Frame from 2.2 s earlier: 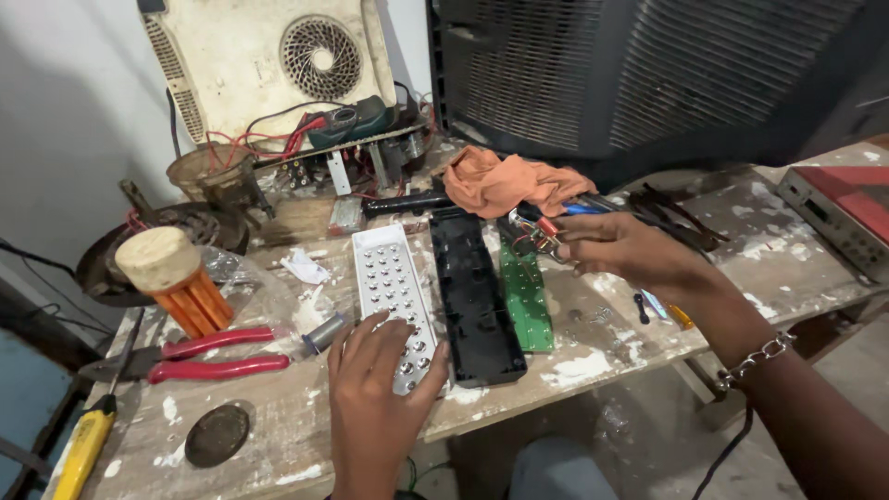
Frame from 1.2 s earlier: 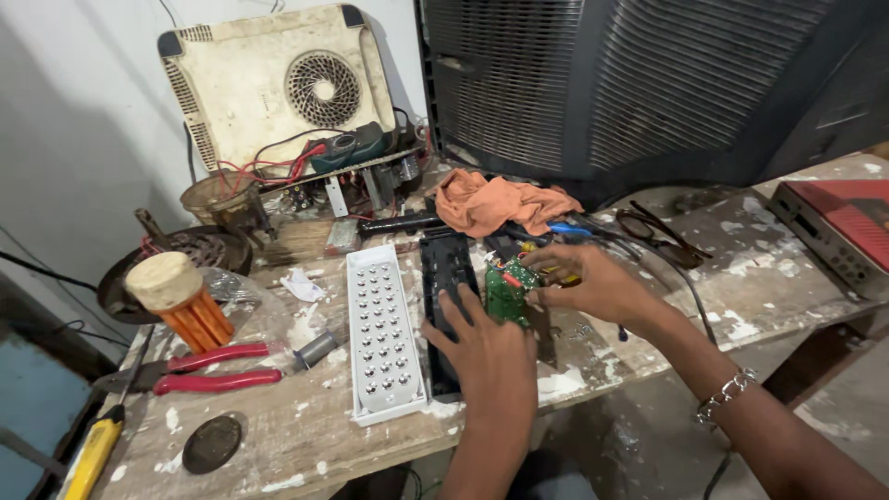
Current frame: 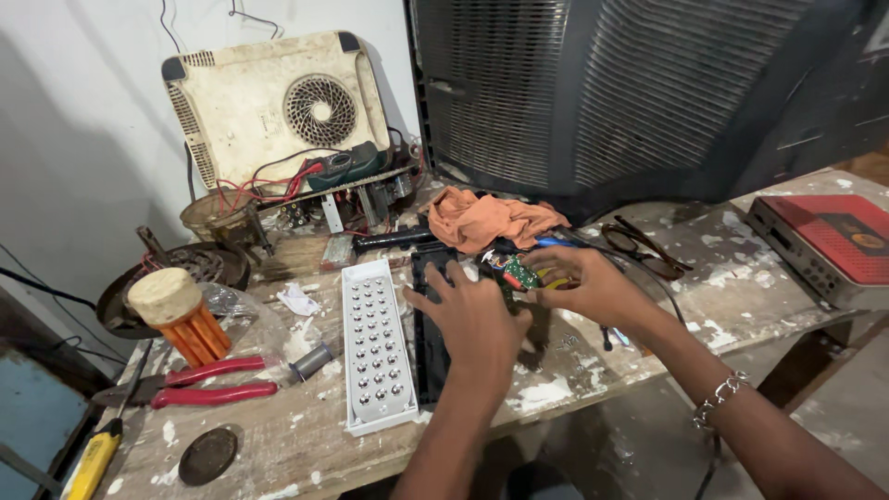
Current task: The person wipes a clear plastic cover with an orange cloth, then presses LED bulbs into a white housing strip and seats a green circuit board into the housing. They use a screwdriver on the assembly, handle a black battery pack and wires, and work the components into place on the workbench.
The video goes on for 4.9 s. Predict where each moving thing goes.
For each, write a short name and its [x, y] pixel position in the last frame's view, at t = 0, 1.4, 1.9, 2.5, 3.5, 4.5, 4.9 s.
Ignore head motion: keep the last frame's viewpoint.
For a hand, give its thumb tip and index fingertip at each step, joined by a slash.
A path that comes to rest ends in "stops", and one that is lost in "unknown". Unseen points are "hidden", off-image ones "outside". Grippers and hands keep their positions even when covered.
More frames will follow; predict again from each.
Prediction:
long green LED circuit board: hidden [467, 254] [442, 225] [415, 188] [421, 135] [322, 170] [344, 284]
small green circuit board with wires: [518, 272] [521, 247] [507, 216] [482, 181] [492, 114] [394, 120] [401, 239]
black battery pack: hidden [503, 269] [498, 267] [491, 264] [480, 232] [406, 267] [416, 314]
black battery pack: hidden hidden hidden hidden hidden [438, 359] [462, 350]
left hand: [524, 319]/[487, 300] [492, 293]/[452, 262] [484, 251]/[428, 230] [452, 220]/[394, 200] [449, 175]/[388, 159] [348, 209]/[291, 219] [362, 309]/[318, 306]
right hand: [531, 298]/[523, 263] [535, 268]/[527, 236] [522, 236]/[514, 203] [497, 200]/[496, 168] [512, 136]/[509, 105] [407, 137]/[409, 97] [416, 272]/[411, 226]

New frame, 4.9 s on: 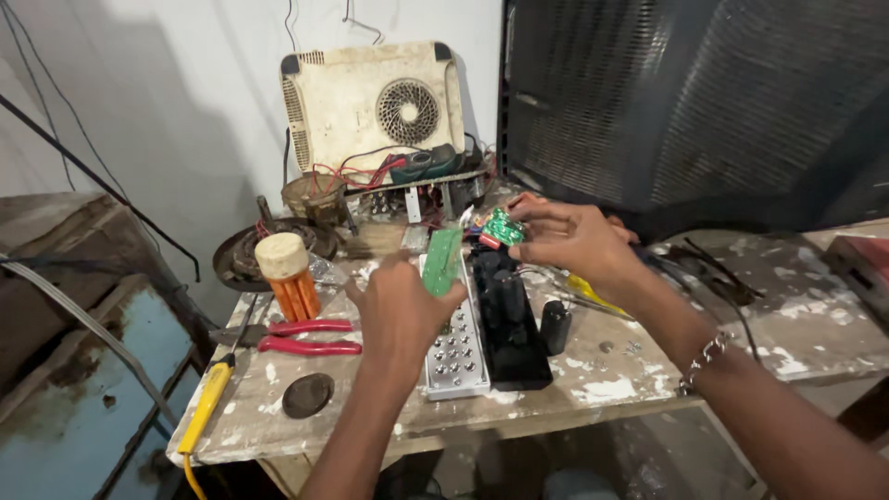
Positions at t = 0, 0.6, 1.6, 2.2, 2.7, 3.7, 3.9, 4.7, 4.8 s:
long green LED circuit board: [442, 262] [447, 301] [450, 303] [445, 317] [445, 313] [455, 357] stops
small green circuit board with wires: [501, 228] [491, 274] [496, 280] [489, 285] [492, 295] [496, 296] [497, 293] [487, 291] [488, 292]
black battery pack: [507, 296] hidden hidden hidden hidden [507, 332] [507, 332] hidden hidden
black battery pack: [556, 326] [556, 326] hidden hidden hidden [550, 314] [552, 313] [521, 280] [519, 275]
left hand: [460, 285]/[420, 278] [469, 327]/[433, 323] [473, 337]/[441, 346] [464, 367]/[449, 330] [468, 349]/[452, 325] [491, 319]/[488, 275] [494, 319]/[488, 273] [492, 313]/[476, 275] [492, 313]/[474, 275]
right hand: [514, 258]/[509, 218] [504, 300]/[499, 255] [508, 307]/[499, 272] [502, 312]/[495, 282] [507, 324]/[497, 298] [534, 336]/[561, 258] [536, 336]/[549, 308] [514, 301]/[514, 271] [509, 299]/[512, 271]

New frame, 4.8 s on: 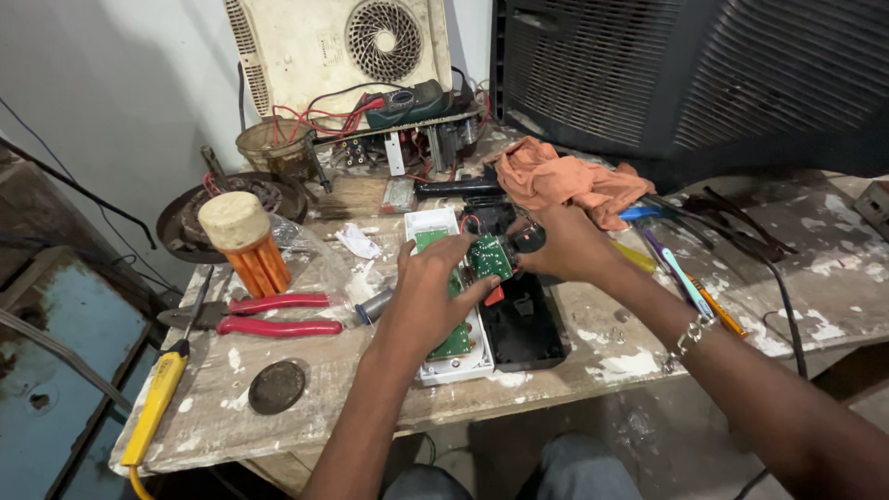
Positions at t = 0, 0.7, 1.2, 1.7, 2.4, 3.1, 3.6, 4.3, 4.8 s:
long green LED circuit board: [450, 331] [454, 329] [433, 248] [431, 247] [439, 266] stops
small green circuit board with wires: [489, 258] [487, 258] [498, 262] [494, 270] [482, 280] [486, 280] [493, 282] stops
long black plastic casing: [518, 299] [518, 299] [547, 291] [554, 292] [555, 295] [555, 295] [540, 286] [581, 250] [582, 221]
black battery pack: hidden hidden hidden hidden hidden [521, 278] [522, 310] [515, 315] [515, 315]
black battery pack: [526, 237] [553, 282] [577, 271] [563, 295] [545, 310] [532, 342] [532, 350] [547, 337] [547, 337]
left hand: [494, 284]/[472, 238] [492, 284]/[469, 242] [503, 289]/[479, 245] [499, 297]/[480, 247] [488, 329]/[465, 282] [493, 309]/[470, 297] [495, 311]/[473, 300] [481, 308]/[474, 295] [480, 313]/[470, 290]
right hand: [512, 264]/[514, 231] [511, 273]/[523, 253] [538, 273]/[552, 248] [530, 277]/[553, 258] [513, 275]/[551, 269] [510, 303]/[539, 307] [521, 333]/[548, 294] [597, 217]/[600, 213] [615, 202]/[606, 192]

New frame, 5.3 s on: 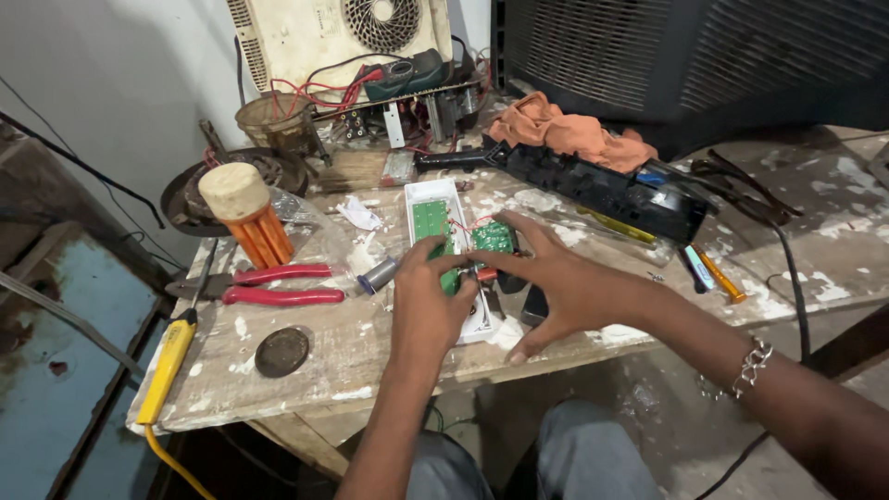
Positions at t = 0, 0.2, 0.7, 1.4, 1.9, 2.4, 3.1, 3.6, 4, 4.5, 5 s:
long green LED circuit board: [435, 232] [435, 232] [429, 232] [428, 233] [432, 237] [425, 237] [433, 245] [435, 258] [442, 266] [443, 259] [436, 254]
small green circuit board with wires: [490, 239] [497, 235] [497, 231] [497, 230] [504, 232] [501, 217] [508, 206] stops
black battery pack: [511, 279] [511, 279] [514, 265] [510, 270] [507, 253] [513, 265] [523, 248] [530, 236] stops
black battery pack: [535, 306] [535, 306] [549, 288] [552, 277] [551, 282] [557, 265] [566, 244] stops
left hand: [468, 280]/[464, 256] [465, 281]/[461, 255] [462, 277]/[452, 257] [464, 276]/[450, 253] [465, 275]/[447, 250] [466, 274]/[435, 247] [438, 249]/[428, 233] [419, 288]/[416, 255] [421, 287]/[417, 258] [456, 305]/[426, 265] [448, 308]/[426, 264]
right hand: [517, 362]/[463, 254] [531, 321]/[474, 255] [506, 292]/[477, 245] [503, 262]/[476, 231] [508, 278]/[483, 228] [505, 290]/[490, 243] [480, 283]/[471, 254] [448, 275]/[434, 259] [448, 259]/[437, 239] [447, 248]/[443, 237] [442, 247]/[443, 233]

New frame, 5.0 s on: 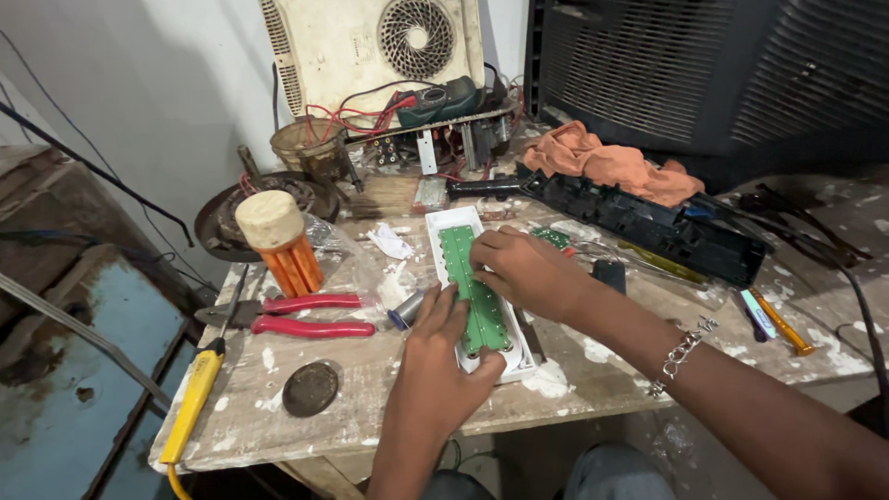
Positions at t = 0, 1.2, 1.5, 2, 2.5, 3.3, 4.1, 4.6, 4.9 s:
left hand: [487, 350]/[463, 301] [474, 341]/[468, 311] [470, 342]/[465, 307] [477, 335]/[473, 306] [646, 359]/[633, 326] [645, 353]/[627, 326] [647, 356]/[625, 333] [644, 356]/[637, 340] [478, 325]/[478, 311]
right hand: [480, 282]/[480, 267] [482, 295]/[464, 274] [523, 265]/[515, 242] [607, 278]/[599, 259] [678, 300]/[674, 291] [689, 353]/[684, 344] [693, 347]/[671, 322] [646, 348]/[638, 321] [546, 348]/[537, 332]

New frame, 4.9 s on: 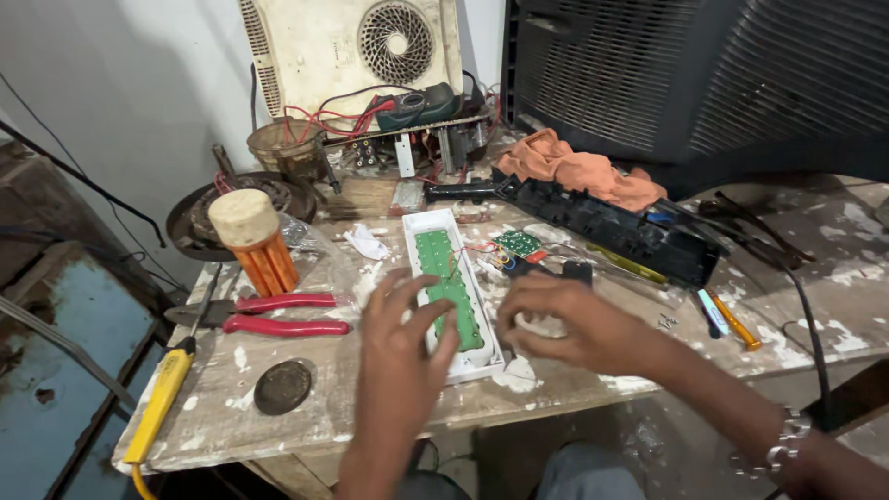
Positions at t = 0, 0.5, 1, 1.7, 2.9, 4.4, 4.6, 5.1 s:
left hand: [448, 321]/[448, 308] [439, 342]/[436, 328] stops
right hand: [514, 343]/[505, 328] [479, 335]/[471, 324] [480, 336]/[472, 325] [473, 336]/[467, 324] [474, 326]/[470, 310] [477, 333]/[465, 323] [477, 334]/[468, 319] [477, 327]/[464, 320]

